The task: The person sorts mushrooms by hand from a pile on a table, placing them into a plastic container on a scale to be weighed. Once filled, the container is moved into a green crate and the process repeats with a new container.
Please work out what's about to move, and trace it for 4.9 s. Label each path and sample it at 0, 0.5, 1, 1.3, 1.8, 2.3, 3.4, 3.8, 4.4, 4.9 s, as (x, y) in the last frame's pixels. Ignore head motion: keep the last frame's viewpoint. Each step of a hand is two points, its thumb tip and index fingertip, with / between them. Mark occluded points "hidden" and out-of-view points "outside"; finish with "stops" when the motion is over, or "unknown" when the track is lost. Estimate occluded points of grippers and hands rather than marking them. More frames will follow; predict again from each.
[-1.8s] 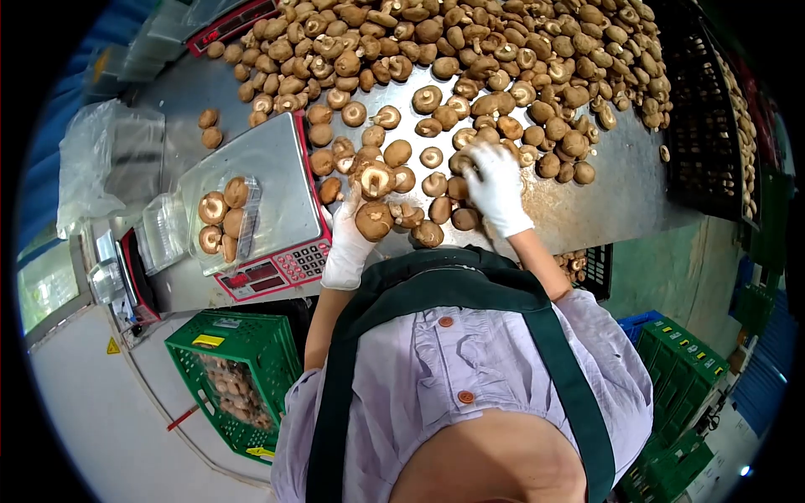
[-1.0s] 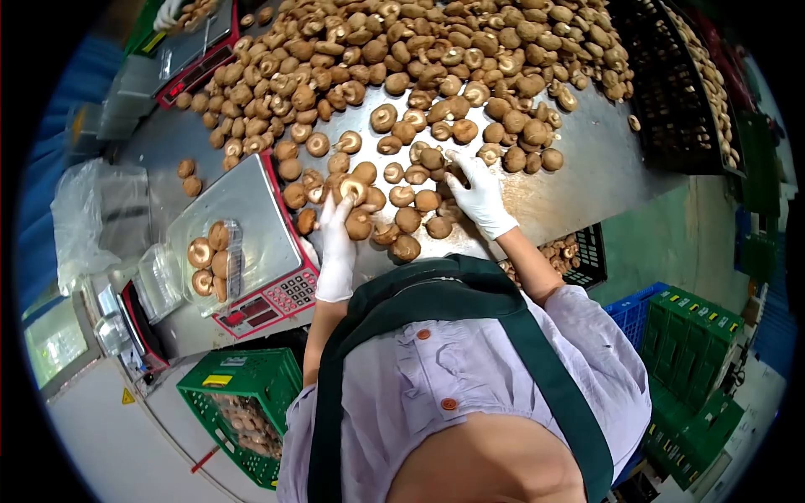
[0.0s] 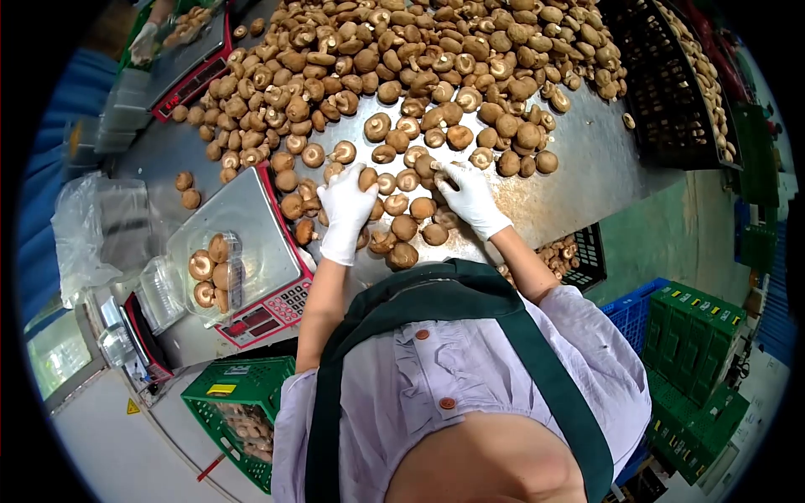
round brown shiitake mushroom: (365, 180) (346, 179) (355, 185) (358, 184) (372, 191) hidden hidden hidden hidden hidden
large brown shiitake mushroom: hidden hidden (416, 122) (414, 114) (393, 166) (381, 189) (389, 192) (392, 193) (409, 205) (407, 227)
left hand: (377, 187)/(362, 166) (342, 190)/(334, 162) (371, 204)/(348, 167) (371, 198)/(352, 163) (397, 184)/(373, 157) (378, 204)/(368, 176) (430, 213)/(422, 172) (401, 208)/(397, 185) (411, 202)/(409, 187) (392, 192)/(412, 193)
right hand: (440, 183)/(436, 168) (408, 146)/(410, 122) (421, 172)/(421, 163) (412, 129)/(410, 101) (403, 174)/(394, 144) (442, 119)/(445, 108) (445, 173)/(455, 139) (510, 135)/(509, 123) (490, 128)/(497, 117) (488, 126)/(492, 110)

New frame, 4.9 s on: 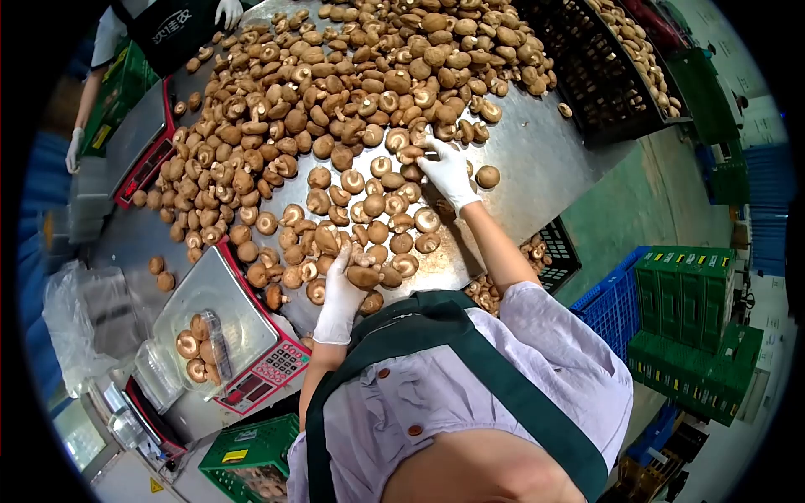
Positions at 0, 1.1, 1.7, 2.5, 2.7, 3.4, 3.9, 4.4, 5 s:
round brown shiitake mushroom: hidden hidden (367, 286) (368, 291) (373, 294) (365, 293) (362, 296) (329, 310) (165, 400)
large brown shiitake mushroom: (364, 275) (375, 249) (370, 253) (382, 265) (364, 252) (355, 264) (352, 267) (316, 289) hidden
brown shiitake mushroom: hidden hidden hidden (439, 133) (439, 137) (429, 142) (361, 213) (312, 259) (150, 385)
left hand: (343, 245)/(363, 241) (384, 262)/(369, 230) (364, 256)/(358, 232) (363, 255)/(378, 248) (374, 266)/(375, 244) (336, 246)/(362, 243) (337, 257)/(349, 221) (307, 277)/(311, 238) (161, 382)/(135, 385)
right hand: (420, 159)/(421, 142) (476, 178)/(482, 162) (444, 129)/(448, 116) (439, 131)/(441, 122) (443, 130)/(442, 126) (442, 136)/(435, 130) (363, 193)/(366, 193) (367, 210)/(361, 211) (349, 225)/(346, 225)

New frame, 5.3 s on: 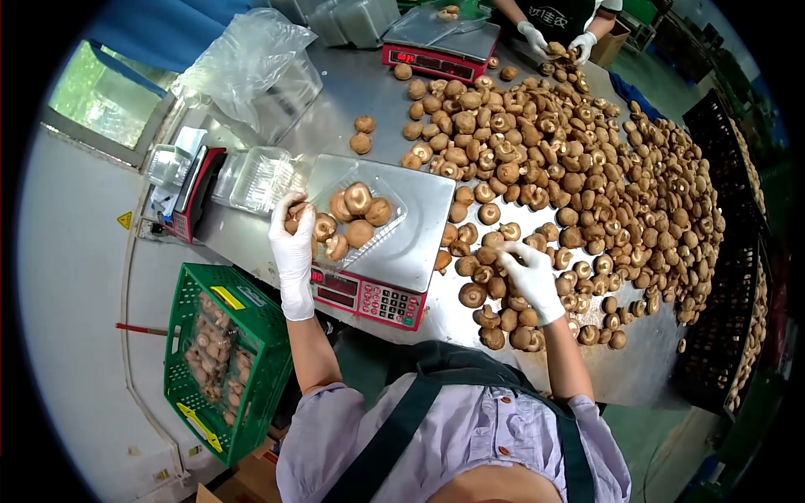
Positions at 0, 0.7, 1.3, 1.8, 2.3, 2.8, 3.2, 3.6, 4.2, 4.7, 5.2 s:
brown shiitake mushroom: (299, 210) (306, 216) (315, 198) (350, 204) hidden hidden hidden hidden hidden hidden hidden
split shiitake mushroom: (377, 211) (376, 208) (374, 204) (390, 207) (371, 214) (367, 218) (371, 220) (376, 224) (382, 225) (394, 229) (478, 265)
left hand: (311, 209)/(302, 195) (297, 207)/(301, 194) (323, 194)/(321, 179) (356, 224)/(344, 188) (344, 221)/(348, 199) (331, 223)/(338, 201) (345, 224)/(353, 204) (339, 227)/(345, 201) (371, 247)/(361, 225) (358, 227)/(357, 223) (372, 230)/(370, 191)
right hand: (501, 255)/(498, 249) (342, 214)/(352, 207) (370, 227)/(371, 208) (391, 225)/(388, 211) (381, 233)/(366, 223) (376, 241)/(368, 225) (376, 241)/(369, 225) (375, 243)/(375, 227) (370, 237)/(380, 202) (403, 227)/(380, 209) (496, 262)/(477, 245)

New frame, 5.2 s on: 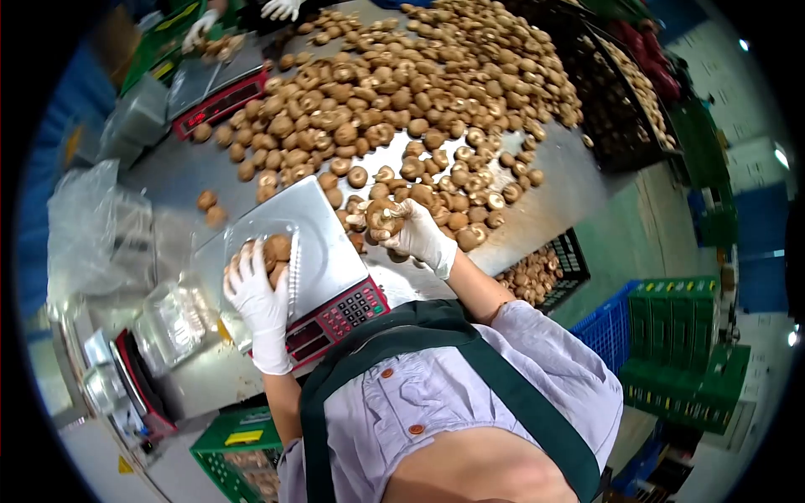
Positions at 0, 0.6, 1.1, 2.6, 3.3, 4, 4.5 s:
split shiitake mushroom: (385, 219) (564, 239) hidden hidden hidden hidden hidden
tan shiitake mushroom: hidden hidden (537, 142) (544, 129) (548, 141) (489, 190) (483, 189)
left hand: (285, 270)/(257, 242) (286, 273)/(260, 244) (297, 255)/(284, 233) (442, 219)/(438, 207) (463, 209)/(461, 192) (479, 200)/(474, 188) (465, 202)/(465, 207)
right hand: (397, 203)/(371, 205) (553, 238)/(573, 235) (532, 189)/(536, 181) (545, 136)/(549, 130) (556, 145)/(536, 140) (491, 183)/(476, 188) (482, 190)/(470, 186)

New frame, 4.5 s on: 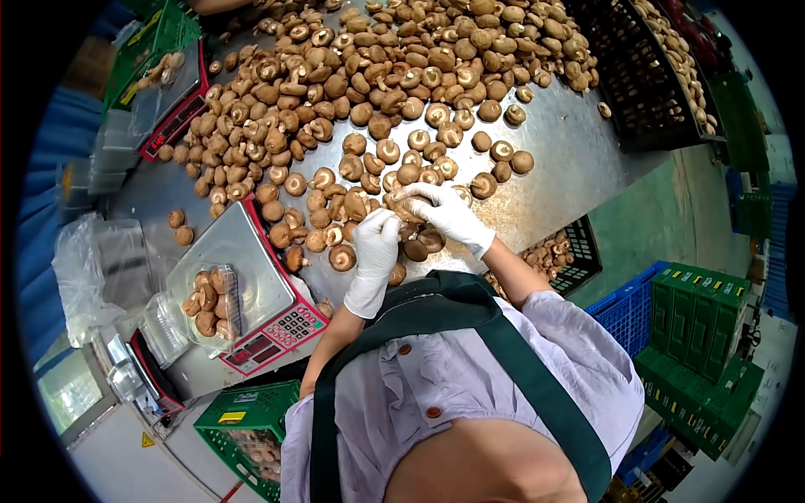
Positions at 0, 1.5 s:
tan shiitake mushroom: (407, 207) (426, 194)
left hand: (395, 218)/(397, 222) (372, 195)/(379, 193)
right hand: (410, 205)/(399, 198) (432, 179)/(419, 182)

